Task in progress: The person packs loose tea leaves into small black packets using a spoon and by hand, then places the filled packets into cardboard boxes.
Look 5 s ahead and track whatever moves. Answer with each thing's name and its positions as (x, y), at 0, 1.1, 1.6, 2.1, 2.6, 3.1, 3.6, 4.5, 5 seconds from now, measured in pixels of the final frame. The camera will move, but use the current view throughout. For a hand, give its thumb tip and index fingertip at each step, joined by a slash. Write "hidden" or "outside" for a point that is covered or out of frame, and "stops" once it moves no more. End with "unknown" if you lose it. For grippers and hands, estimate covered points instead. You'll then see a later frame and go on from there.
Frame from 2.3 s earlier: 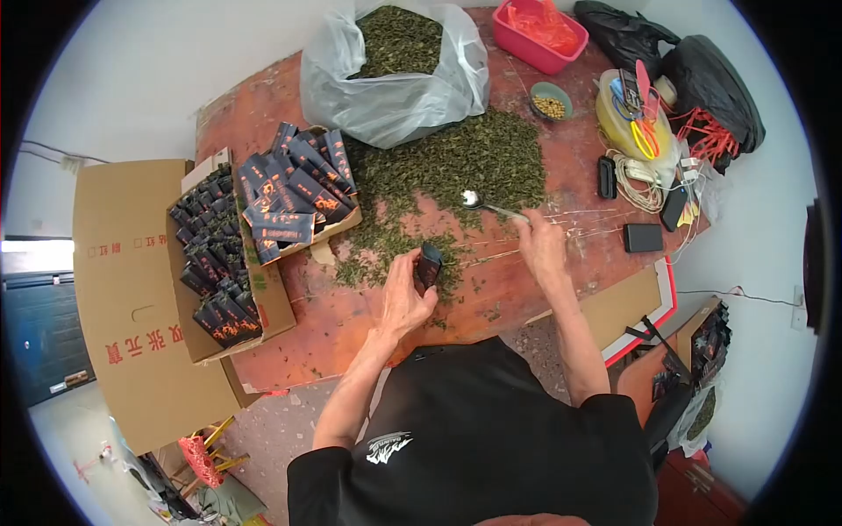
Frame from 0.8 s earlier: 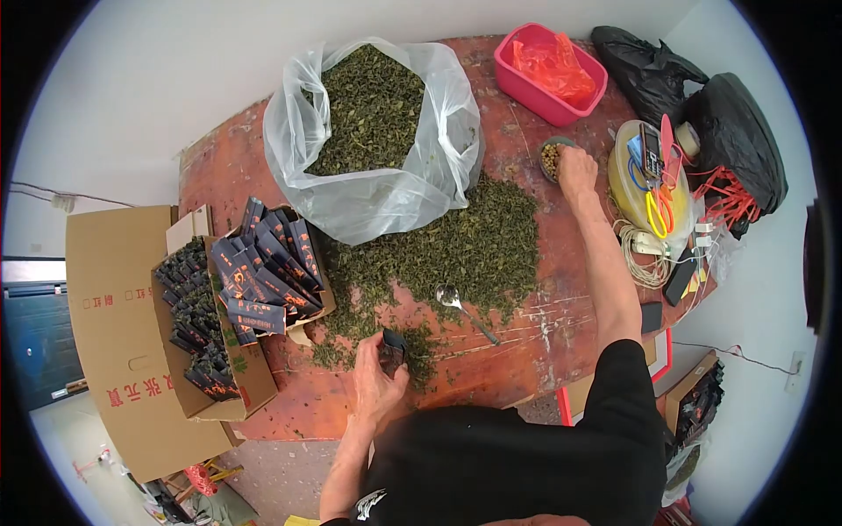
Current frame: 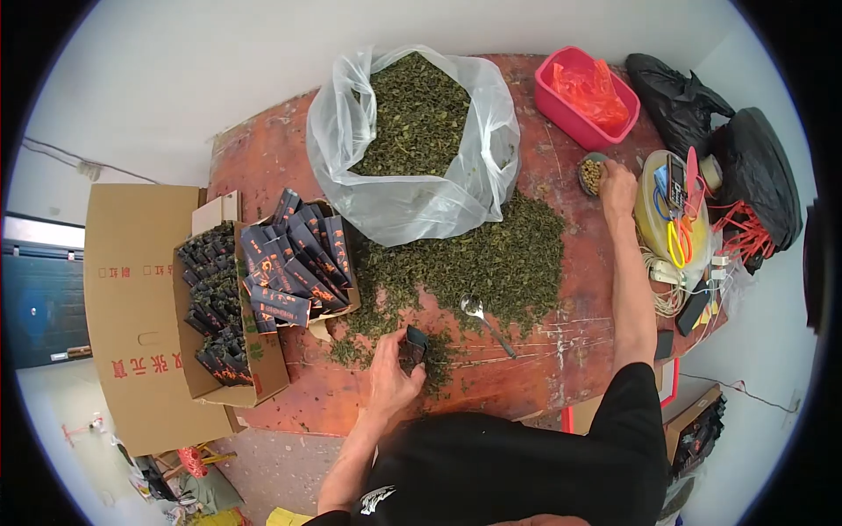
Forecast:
metal spoon: (487, 325) (487, 325) (487, 325) (486, 316) (487, 316) (487, 314) (492, 321) (552, 283) (522, 288)
small black tea packet: (413, 350) (356, 360) (349, 359) (392, 366) (404, 357) (407, 358) (414, 361) stops
left hand: (417, 363)/(404, 333) (366, 378)/(348, 348) (363, 378)/(345, 351) (397, 384)/(384, 350) (404, 375)/(394, 344) (404, 376)/(397, 344) (413, 378)/(404, 346) (412, 383)/(406, 352) (413, 384)/(408, 352)
right hand: (605, 166)/(603, 162) outside (470, 371)/(469, 355) (503, 353)/(507, 343) (508, 345)/(511, 336) (507, 341)/(509, 335) (512, 347)/(509, 342) (556, 307)/(559, 306) (520, 312)/(525, 305)

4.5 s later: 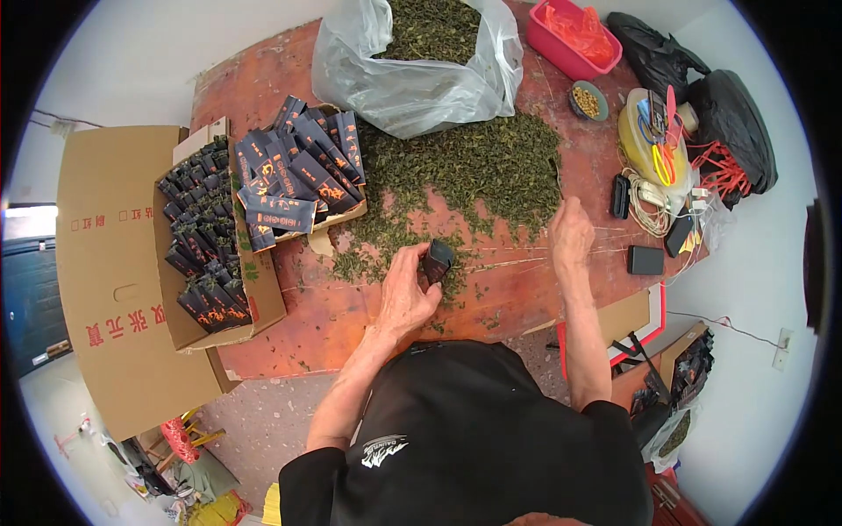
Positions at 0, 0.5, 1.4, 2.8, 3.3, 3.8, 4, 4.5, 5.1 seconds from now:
metal spoon: (558, 183) (530, 182) (528, 156) (520, 217) (516, 212) (506, 216) (489, 225) (463, 237) (433, 233)
small black tea packet: (437, 263) (438, 262) (427, 260) (430, 250) (432, 237) (433, 233) stops
left hand: (432, 283)/(424, 247) (433, 285)/(427, 247) (425, 282)/(415, 245) (425, 271)/(417, 234) (426, 259)/(419, 221) (425, 255)/(420, 218) stops
right hand: (564, 203)/(566, 203) (535, 202)/(538, 196) (547, 182)/(550, 176) (545, 224)/(540, 220) (548, 227)/(538, 225) (548, 231)/(538, 229) (542, 240)/(529, 237) (519, 250)/(512, 243) (498, 268)/(487, 249)

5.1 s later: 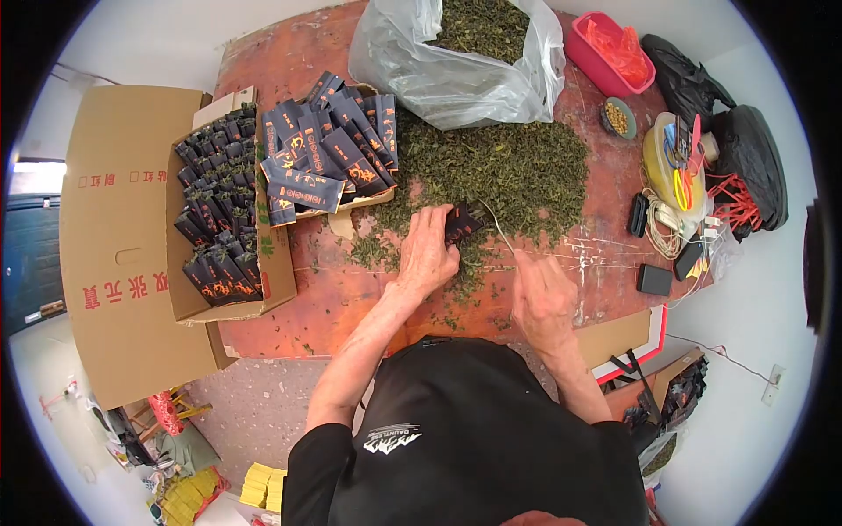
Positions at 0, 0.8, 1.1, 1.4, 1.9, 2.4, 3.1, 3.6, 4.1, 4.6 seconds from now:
metal spoon: (497, 225) (548, 236) (534, 228) (533, 225) (531, 218) (523, 219) (508, 221) (500, 224) (502, 215) (501, 216)
small black tea packet: (463, 222) (457, 231) (463, 233) (467, 230) (465, 225) (466, 219) (467, 222) (467, 222) (457, 222) (221, 275)
left hand: (448, 246)/(447, 207) (446, 254)/(445, 215) (452, 256)/(450, 216) (455, 253)/(454, 213) (453, 247)/(451, 208) (451, 243)/(449, 204) (455, 245)/(452, 205) (455, 245)/(452, 207) (444, 249)/(438, 210) (244, 286)/(217, 267)
right hand: (526, 270)/(520, 250) (563, 249)/(558, 243) (553, 240)/(544, 238) (554, 240)/(545, 237) (559, 236)/(548, 234) (558, 243)/(546, 237) (535, 259)/(532, 245) (530, 269)/(526, 250) (540, 264)/(534, 246) (535, 252)/(530, 238)

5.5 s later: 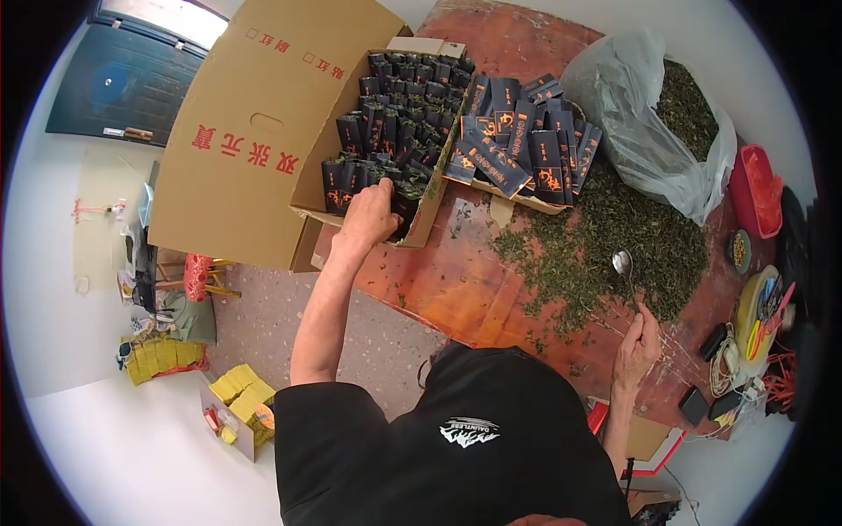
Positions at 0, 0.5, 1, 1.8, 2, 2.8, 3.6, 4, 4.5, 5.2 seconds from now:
metal spoon: (629, 280) (624, 278) (625, 285) (621, 283) (620, 284) (623, 286) (658, 311) (647, 291) stops
small black tea packet: (496, 163) (496, 163) (507, 156) (505, 149) (507, 147) (500, 139) (580, 247) (587, 263) (597, 264) (603, 260)
left hand: (396, 219)/(386, 194) (467, 183)/(450, 158) (523, 164)/(478, 136) (525, 154)/(477, 141) (530, 155)/(479, 139) (520, 162)/(474, 126) (578, 268)/(573, 228) (581, 276)/(585, 243) (587, 276)/(595, 245) (589, 272)/(601, 240)
right hand: (642, 316)/(641, 303) (637, 317)/(636, 306) (637, 321)/(636, 311) (634, 316)/(633, 306) (633, 317)/(632, 307) (635, 320)/(635, 308) (665, 339)/(665, 330) (656, 311)/(653, 303) (658, 311)/(652, 303) (665, 318)/(659, 310)

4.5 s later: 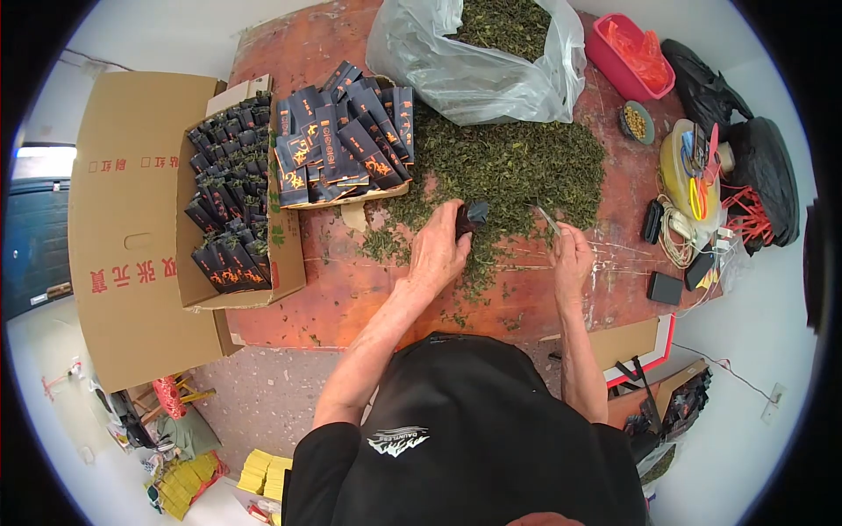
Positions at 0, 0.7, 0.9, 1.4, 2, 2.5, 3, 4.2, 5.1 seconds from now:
metal spoon: (542, 214) (546, 213) (546, 212) (528, 220) (515, 214) (525, 219) (538, 236) (535, 219) (519, 215)
right hand: (565, 228)/(555, 224) (574, 234)/(563, 228) (576, 236)/(564, 228) (560, 245)/(549, 237) (538, 252)/(537, 238) (549, 263)/(548, 246) (562, 253)/(557, 249) (569, 241)/(556, 235) (544, 248)/(541, 236)

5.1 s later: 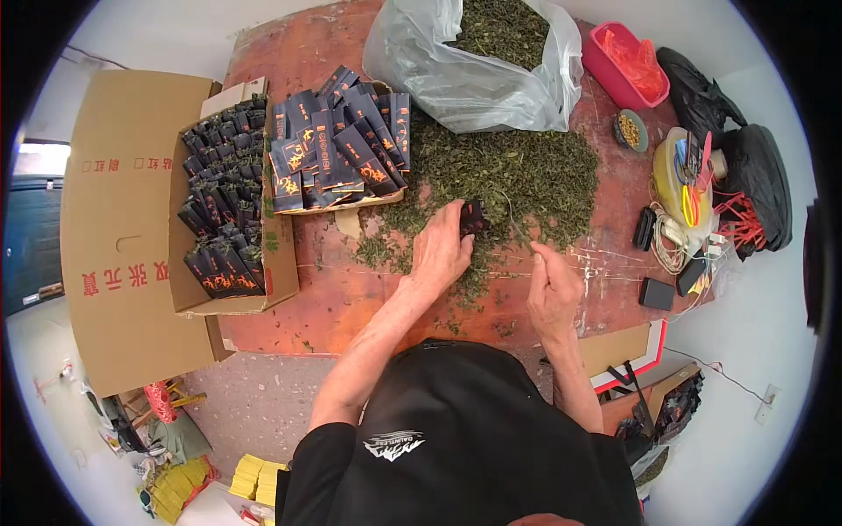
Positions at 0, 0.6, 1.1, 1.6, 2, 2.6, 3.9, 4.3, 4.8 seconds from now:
small black tea packet: (472, 218) (471, 218) (465, 222) (463, 215) (397, 218) (219, 269) (237, 268) stops
left hand: (467, 236)/(459, 200) (464, 237)/(456, 200) (466, 238)/(456, 204) (465, 232)/(449, 199) (414, 230)/(386, 196) (236, 280)/(210, 267) (247, 283)/(227, 283) (335, 210)/(306, 196) (387, 164)/(337, 151)

